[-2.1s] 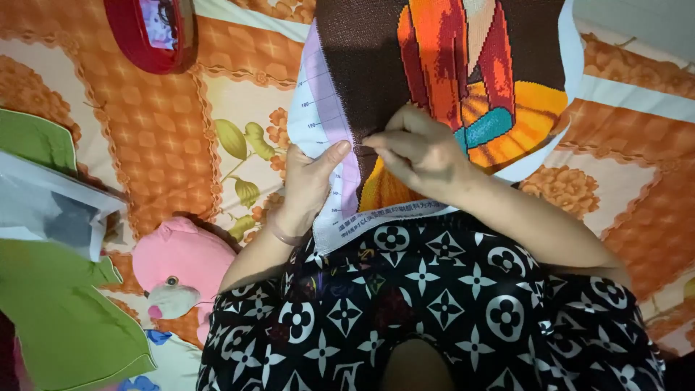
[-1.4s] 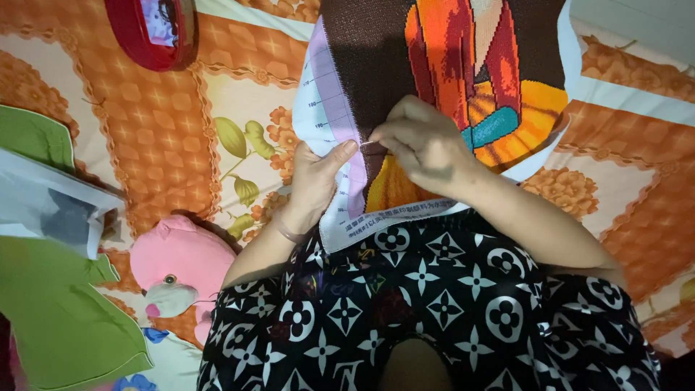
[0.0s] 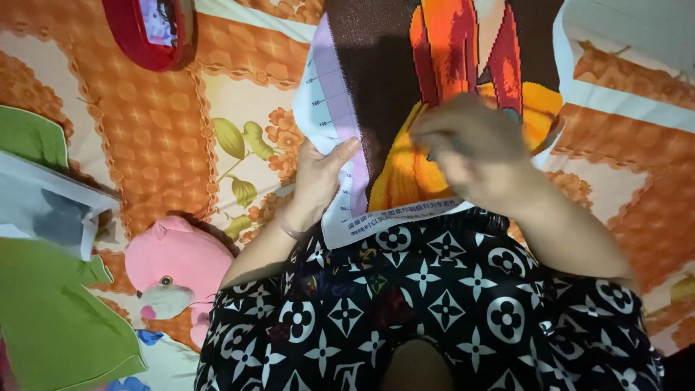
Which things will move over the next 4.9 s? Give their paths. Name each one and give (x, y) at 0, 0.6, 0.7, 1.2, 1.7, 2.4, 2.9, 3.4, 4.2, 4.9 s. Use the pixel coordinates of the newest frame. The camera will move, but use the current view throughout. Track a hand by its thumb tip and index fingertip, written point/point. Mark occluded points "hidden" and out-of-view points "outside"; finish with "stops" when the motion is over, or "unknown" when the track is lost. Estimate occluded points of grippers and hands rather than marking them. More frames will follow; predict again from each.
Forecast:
sewing needle with dark thread: hidden (366, 138) (367, 138) (369, 138) (368, 139) (376, 140) (383, 141) (366, 137) (369, 139) hidden
right hand: (430, 132)/(411, 140) (386, 133)/(376, 136) (385, 135)/(378, 138) (381, 133)/(377, 134) (387, 130)/(376, 134) (383, 122)/(370, 133) (405, 132)/(398, 129) (391, 138)/(380, 139) (388, 128)/(379, 131) (583, 93)/(515, 80)

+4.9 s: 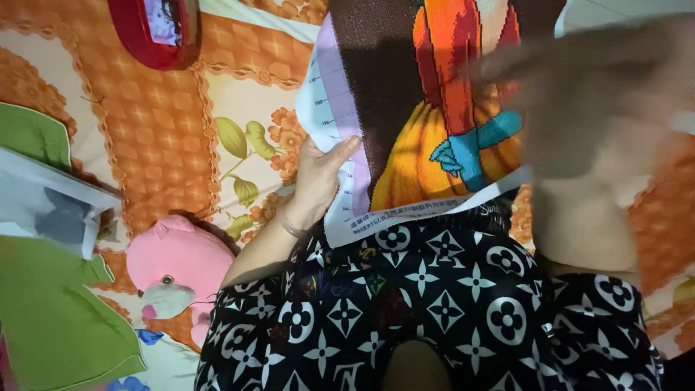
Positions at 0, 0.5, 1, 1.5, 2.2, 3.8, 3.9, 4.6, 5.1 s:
left hand: (358, 141)/(353, 122) (355, 138)/(351, 125) (362, 126)/(350, 117) (365, 128)/(353, 122) (367, 129)/(353, 117) (361, 138)/(356, 128) (359, 136)/(354, 121) (365, 137)/(353, 124) (365, 138)/(354, 125)
right hand: (584, 93)/(516, 80) (404, 140)/(398, 140) (389, 130)/(381, 133) (390, 134)/(380, 135) (389, 127)/(379, 131) (616, 88)/(617, 63) (545, 114)/(526, 117) (391, 137)/(381, 138) (383, 134)/(384, 128)

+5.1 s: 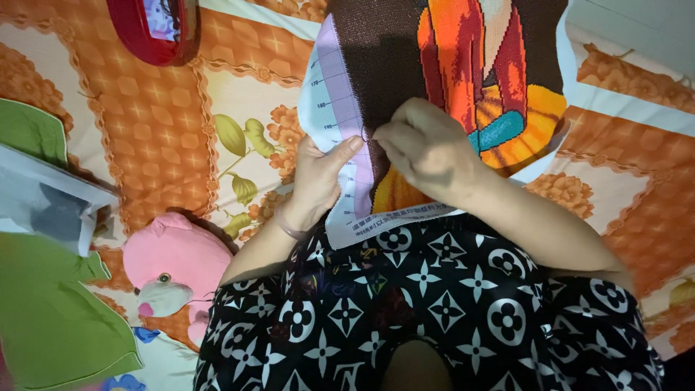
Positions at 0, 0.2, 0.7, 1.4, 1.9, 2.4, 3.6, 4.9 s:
right hand: (383, 133)/(385, 128) (388, 128)/(382, 134) (393, 131)/(383, 136) (367, 133)/(361, 135) (550, 100)/(519, 96) (389, 124)/(380, 127) (395, 126)/(382, 132) (466, 137)/(453, 126)

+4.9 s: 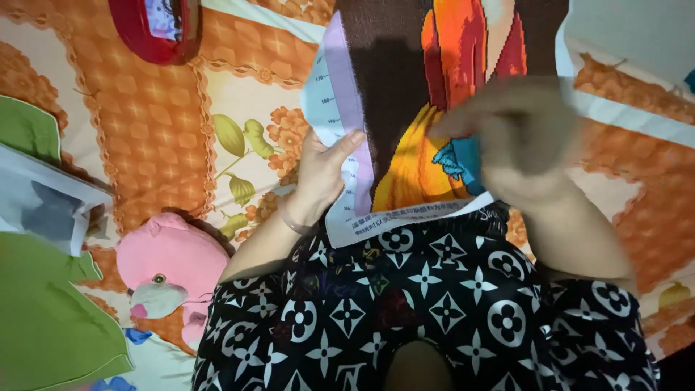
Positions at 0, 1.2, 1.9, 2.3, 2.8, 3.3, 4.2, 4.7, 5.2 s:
left hand: (360, 134)/(354, 119) (364, 128)/(347, 114) (366, 132)/(356, 122) (363, 135)/(354, 123) (367, 145)/(355, 132) (339, 38)/(335, 25) (355, 142)/(346, 127) stops
right hand: (467, 139)/(455, 128) (382, 126)/(379, 126) (375, 129)/(372, 122) (486, 96)/(473, 89) (406, 179)/(401, 185) (368, 197)/(364, 202) (367, 191)/(360, 195) (385, 140)/(378, 139) (386, 139)/(381, 139)

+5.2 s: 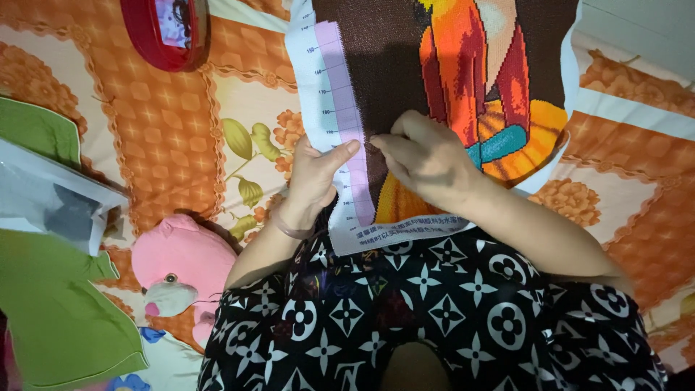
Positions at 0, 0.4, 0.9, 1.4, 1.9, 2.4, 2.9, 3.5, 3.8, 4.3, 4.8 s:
left hand: (362, 139)/(349, 126) (359, 139)/(351, 130) (366, 135)/(354, 127) (362, 144)/(351, 134) (366, 141)/(352, 133) (362, 142)/(358, 140) (363, 134)/(342, 143) (365, 135)/(351, 126) stops
right hand: (388, 140)/(383, 140) (382, 133)/(381, 136) (387, 131)/(380, 134) (391, 132)/(382, 137) (381, 133)/(378, 135) (514, 125)/(470, 140) (414, 166)/(417, 177) (390, 136)/(385, 138) (385, 135)/(383, 136) (395, 129)/(385, 134) (394, 131)/(384, 135)

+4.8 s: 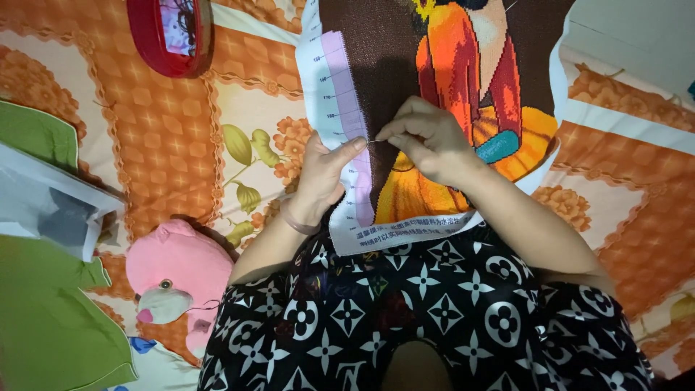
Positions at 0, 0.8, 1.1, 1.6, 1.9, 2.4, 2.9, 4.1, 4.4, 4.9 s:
left hand: (364, 141)/(349, 134) (363, 140)/(357, 121) (364, 136)/(351, 125) (363, 137)/(348, 125) (363, 137)/(349, 124) (359, 141)/(348, 130) (365, 142)/(352, 128) (361, 142)/(354, 123) (355, 142)/(345, 131) (359, 140)/(348, 128)
right hand: (392, 135)/(383, 138) (594, 58)/(540, 67) (399, 132)/(395, 133) (387, 135)/(379, 136) (387, 135)/(380, 135) (386, 131)/(381, 134) (389, 137)/(378, 141) (466, 158)/(448, 132) (392, 133)/(389, 138) (386, 135)/(379, 134)

